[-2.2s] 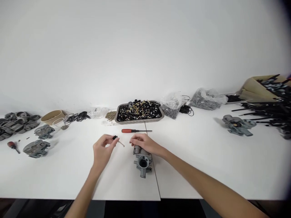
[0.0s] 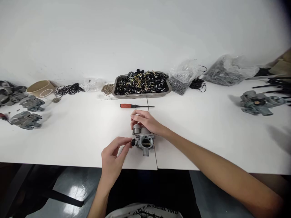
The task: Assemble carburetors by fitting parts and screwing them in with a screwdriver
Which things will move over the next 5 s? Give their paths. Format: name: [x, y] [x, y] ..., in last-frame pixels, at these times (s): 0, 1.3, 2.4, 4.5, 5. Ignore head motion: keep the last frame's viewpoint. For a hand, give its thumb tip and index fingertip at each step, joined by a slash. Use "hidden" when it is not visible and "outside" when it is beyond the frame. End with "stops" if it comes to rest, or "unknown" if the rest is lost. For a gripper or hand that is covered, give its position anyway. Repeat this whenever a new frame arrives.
left hand: [130, 143]/[133, 140] [126, 141]/[127, 140] [133, 151]/[134, 142] unknown

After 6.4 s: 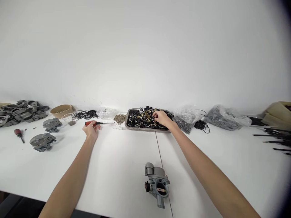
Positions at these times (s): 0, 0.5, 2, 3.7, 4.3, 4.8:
right hand: [152, 118]/[153, 115] [152, 117]/[152, 115] [162, 182]/[165, 187] [167, 177]/[171, 186] [166, 185]/[165, 190] [165, 179]/[171, 191]

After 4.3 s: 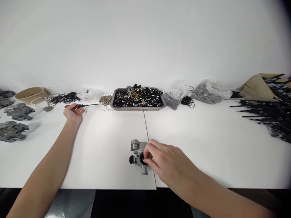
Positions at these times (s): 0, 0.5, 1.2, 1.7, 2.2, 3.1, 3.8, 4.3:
red-handled screwdriver: [81, 105] [81, 106] [80, 106] [94, 102] [118, 114] stops
left hand: [78, 106]/[74, 106] [77, 106]/[74, 106] [77, 105]/[74, 106] [91, 99]/[90, 101] [115, 110]/[115, 109] stops
right hand: [149, 156]/[147, 161] [148, 152]/[152, 161] [143, 155]/[143, 149] [140, 125]/[141, 125] [138, 132]/[137, 127] [140, 127]/[140, 125] stops

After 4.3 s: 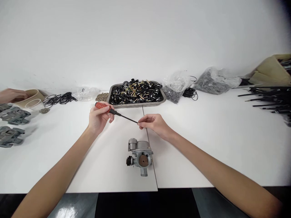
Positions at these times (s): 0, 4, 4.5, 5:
red-handled screwdriver: [113, 111] hidden hidden [140, 123]
tiny screw: [138, 123] hidden hidden [138, 153]
right hand: [138, 124]/[139, 123] [141, 173]/[128, 159] stops

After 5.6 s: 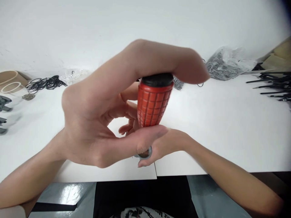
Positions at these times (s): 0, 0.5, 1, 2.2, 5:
right hand: [140, 166]/[126, 149] [140, 166]/[126, 149] [141, 168]/[124, 149] [168, 68]/[153, 72] unknown

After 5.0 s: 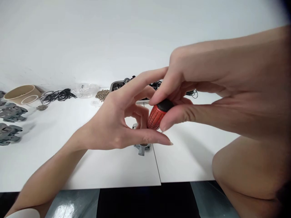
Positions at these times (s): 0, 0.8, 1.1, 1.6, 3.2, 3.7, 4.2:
grey metal carburetor body: [142, 147] [142, 147] [142, 147] [142, 147] [221, 114] [233, 112] [252, 108]
red-handled screwdriver: [157, 117] [154, 112] [161, 114] [154, 116] [120, 114] [109, 118] [112, 115]
left hand: [161, 147]/[184, 98] [158, 133]/[183, 98] [165, 143]/[176, 103] [152, 132]/[178, 109] [123, 109]/[121, 99] [108, 119]/[105, 117] [16, 121]/[10, 114]
right hand: [157, 114]/[158, 102] [154, 105]/[155, 105] [130, 124]/[171, 117] unknown

